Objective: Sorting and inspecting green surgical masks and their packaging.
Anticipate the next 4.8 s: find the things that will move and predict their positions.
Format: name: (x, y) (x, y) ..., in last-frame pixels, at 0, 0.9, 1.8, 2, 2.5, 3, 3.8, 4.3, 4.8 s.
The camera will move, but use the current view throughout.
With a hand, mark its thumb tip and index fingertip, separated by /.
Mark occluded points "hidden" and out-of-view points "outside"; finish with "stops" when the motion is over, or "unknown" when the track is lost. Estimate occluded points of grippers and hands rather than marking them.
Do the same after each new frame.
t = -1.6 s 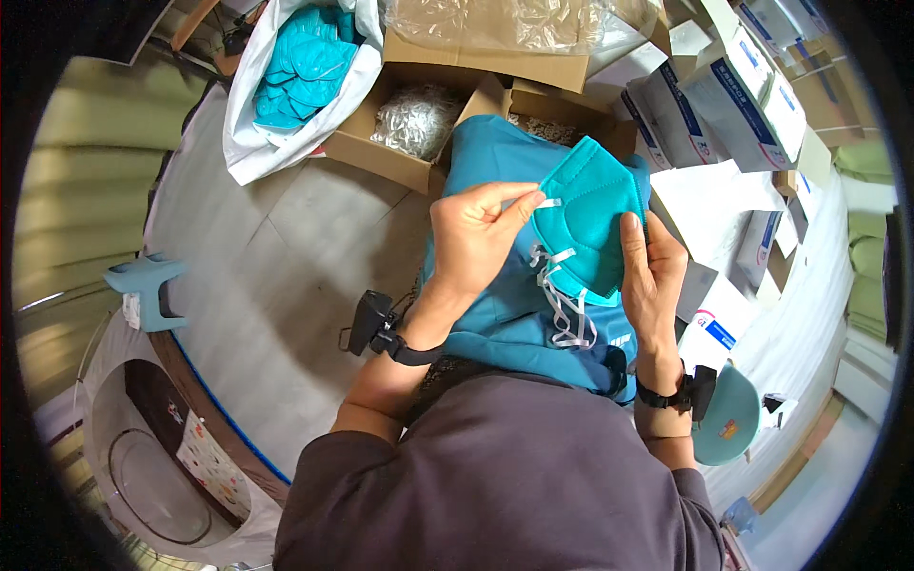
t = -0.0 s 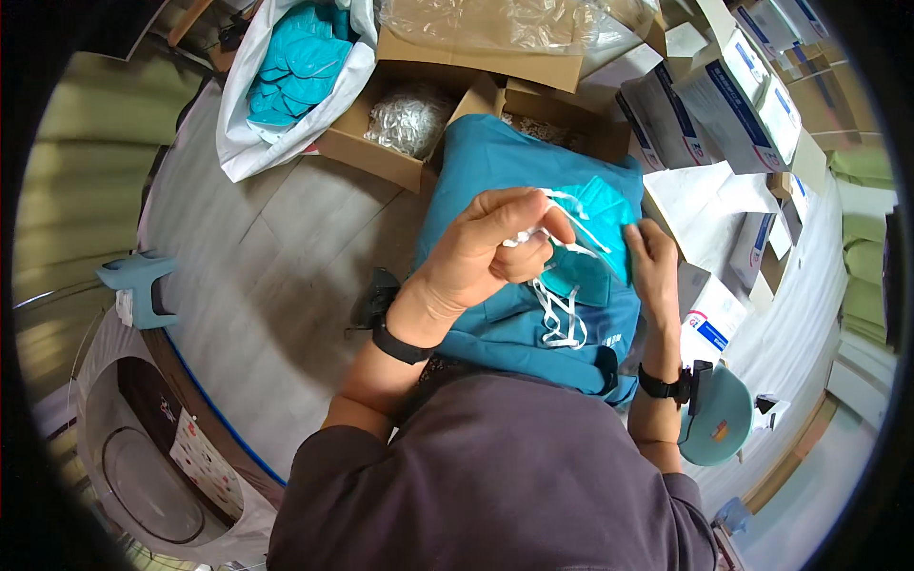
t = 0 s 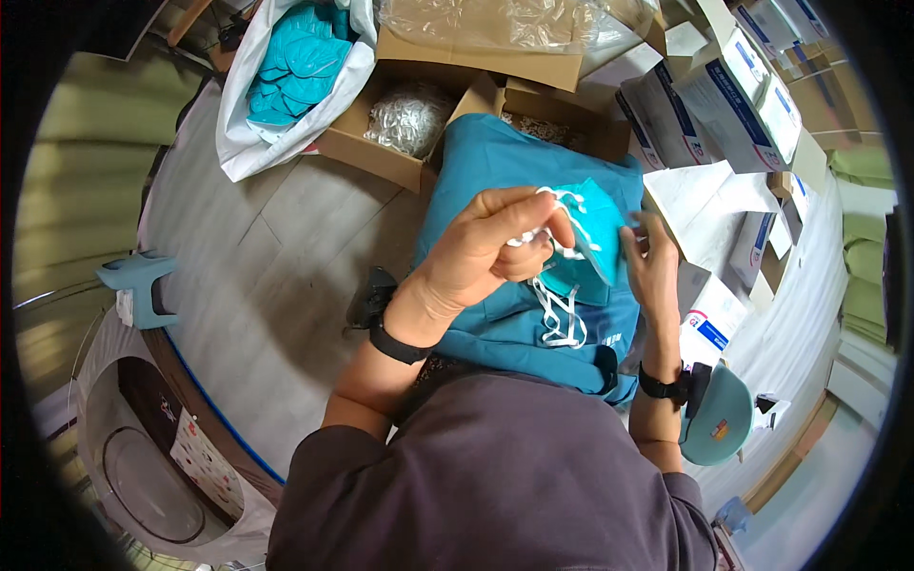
teal folded mask: (590, 231) (601, 299) (593, 282) (594, 278) (596, 278) (597, 284) (583, 199) (581, 227) (572, 243)
left hand: (532, 189)/(565, 244) (528, 345)/(492, 365) (539, 127)/(555, 147) (539, 94)/(521, 119) (608, 245)/(588, 274) (574, 261)/(558, 263) (549, 206)/(542, 220) (565, 239)/(559, 249) (571, 252)/(560, 264)
right hand: (626, 229)/(626, 224) (678, 310)/(704, 337) (626, 271)/(626, 306) (626, 272)/(624, 304) (610, 275)/(607, 293) (514, 356)/(542, 350) (612, 254)/(629, 247) (570, 257)/(574, 258) (643, 204)/(635, 208)

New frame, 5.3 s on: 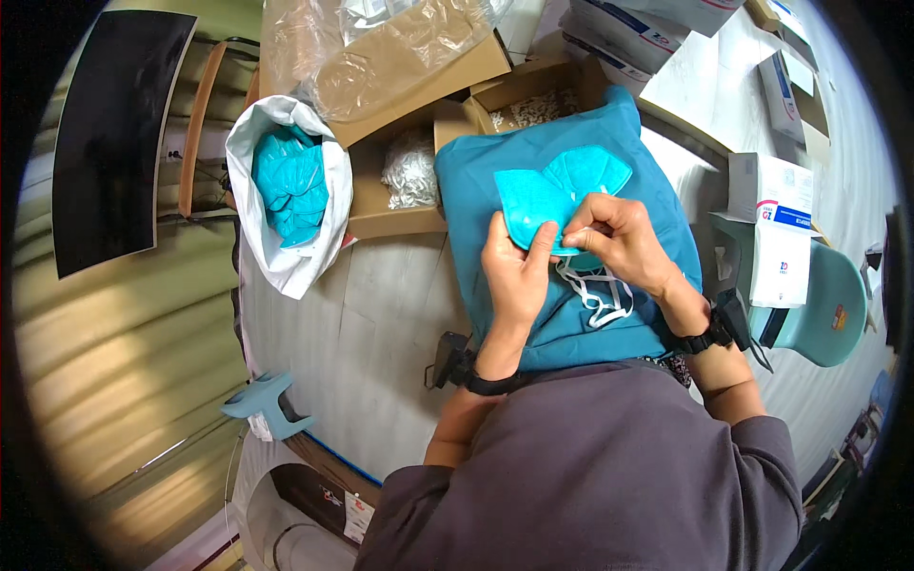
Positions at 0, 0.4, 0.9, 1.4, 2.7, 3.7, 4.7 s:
teal folded mask: (534, 207) (599, 258) (590, 297) (578, 309) (508, 296) (580, 318) (522, 330)
teal folded mask: (583, 258) (583, 258) (583, 258) (583, 258) (583, 258) (566, 209) (515, 219)
left hand: (553, 221)/(539, 223) (560, 275)/(564, 264) (555, 274)/(563, 265) (544, 311)/(556, 306) (472, 290)/(475, 285) (581, 244)/(572, 235) (494, 242)/(511, 242)
right hand: (566, 242)/(578, 239) (605, 203)/(600, 199) (577, 282)/(582, 269) (573, 275)/(564, 256) (577, 246)/(551, 216) (575, 219)/(572, 198) (614, 187)/(607, 173)

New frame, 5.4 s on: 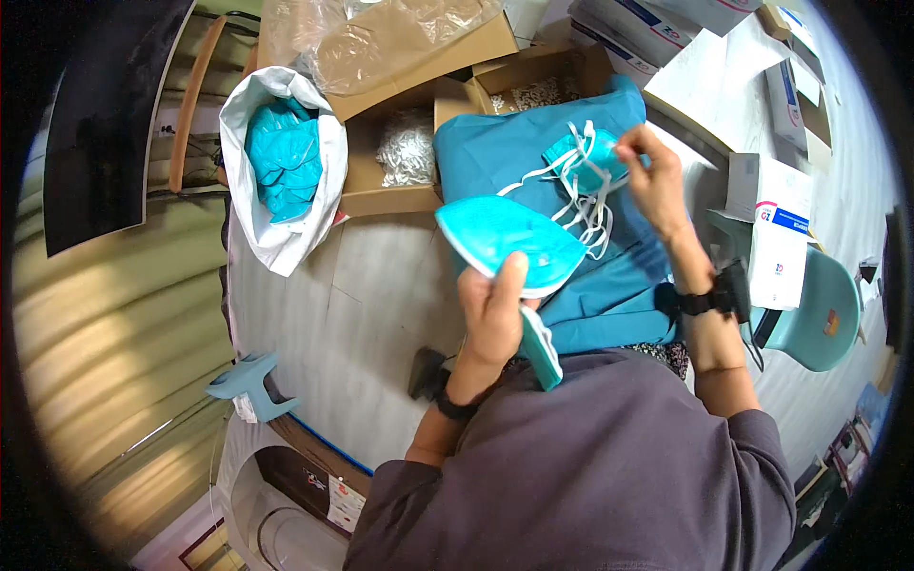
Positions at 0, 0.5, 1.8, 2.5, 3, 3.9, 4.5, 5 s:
teal folded mask: (540, 347) (511, 324) (544, 340) (530, 330) (489, 353) (568, 301) (576, 295) (556, 313)
teal folded mask: (511, 243) (517, 189) (526, 249) (503, 236) (517, 279) (548, 308) (561, 306) (541, 320)
teal folded mask: (588, 158) (588, 158) (588, 158) (588, 158) (588, 158) (591, 174) (545, 183) (518, 207)
left hand: (518, 245)/(535, 253) (520, 233)/(526, 231) (518, 250)/(523, 260) (511, 256)/(503, 250) (467, 282)/(475, 266) (585, 241)/(564, 218) (569, 221)/(557, 220) (541, 231)/(546, 226)
right hand: (618, 149)/(623, 149) (566, 182)/(557, 205) (607, 144)/(607, 146) (541, 267)/(545, 256) (587, 195)/(589, 187) (627, 154)/(637, 148) (570, 212)/(579, 210) (571, 229)/(579, 220)

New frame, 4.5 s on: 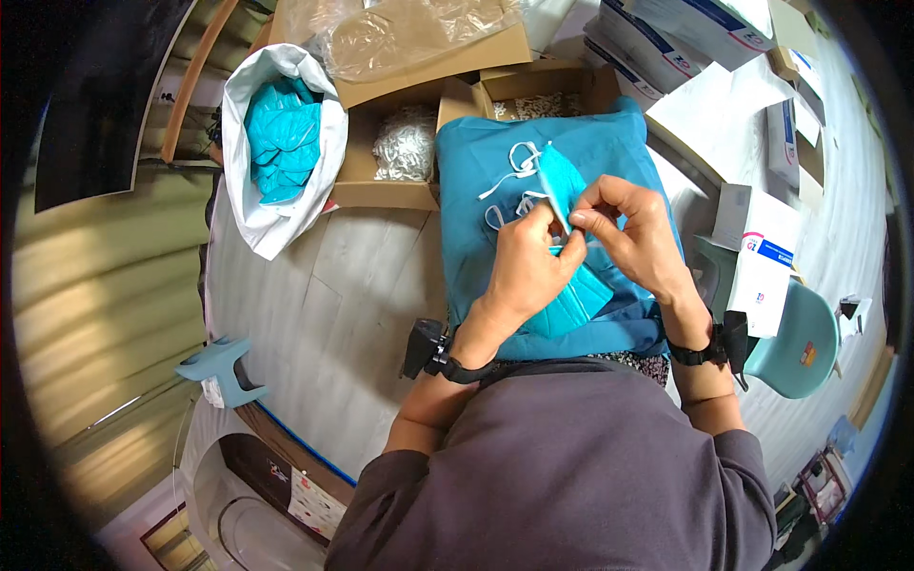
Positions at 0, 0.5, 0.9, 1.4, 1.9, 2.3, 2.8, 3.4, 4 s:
teal folded mask: (574, 301) (553, 316) (561, 322) (520, 332) (530, 309) (540, 315) (540, 286) (544, 309) (466, 314)
teal folded mask: (560, 310) (539, 321) (545, 327) (527, 324) (539, 298) (550, 306) (546, 279) (549, 300) (471, 306)
teal folded mask: (563, 186) (531, 207) (534, 214) (570, 237) (541, 197) (538, 187) (502, 167) (524, 219) (475, 261)
bunch of white elastic straps: (517, 178) (517, 178) (517, 178) (517, 178) (517, 178) (517, 178) (517, 178) (517, 178) (527, 195)
left hand: (575, 229)/(563, 225) (547, 234)/(553, 230) (552, 240)/(559, 236) (524, 225)/(545, 242) (525, 223)/(521, 233) (548, 234)/(541, 233) (508, 208)/(517, 204) (512, 247)/(509, 248) (434, 255)/(451, 255)
right hand: (578, 219)/(587, 219) (577, 236)/(585, 229) (583, 215)/(590, 217) (580, 229)/(571, 202) (576, 179)/(583, 156) (546, 226)/(550, 216) (593, 181)/(584, 179) (626, 160)/(634, 178) (529, 213)/(554, 146)

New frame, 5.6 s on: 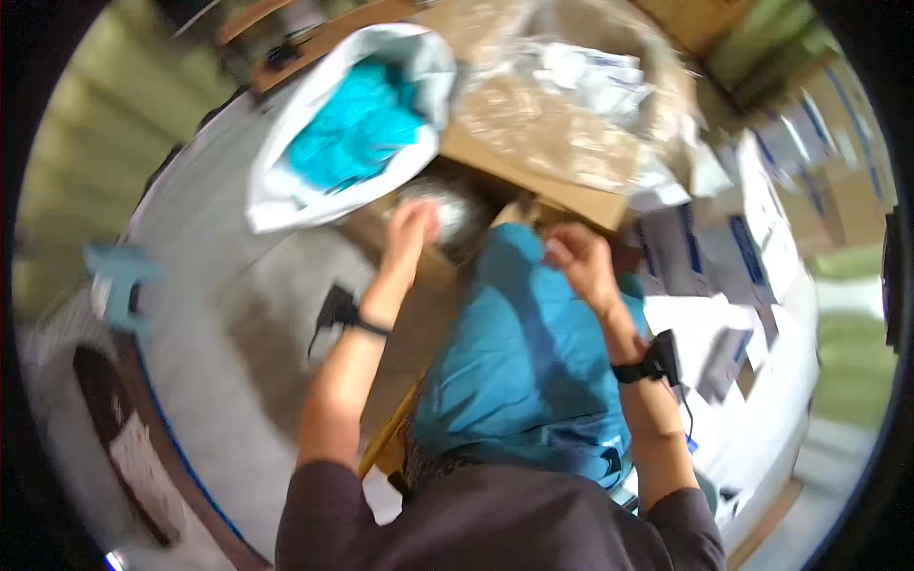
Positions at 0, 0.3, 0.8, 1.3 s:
stack of packaged masks: hidden (778, 251) (775, 245) (804, 258)
left hand: (419, 203)/(423, 203) (494, 320)/(488, 287) (496, 309)/(490, 277) (499, 310)/(497, 277)
right hand: (540, 243)/(542, 233) (691, 266)/(693, 266) (755, 254)/(769, 259) (800, 287)/(796, 283)

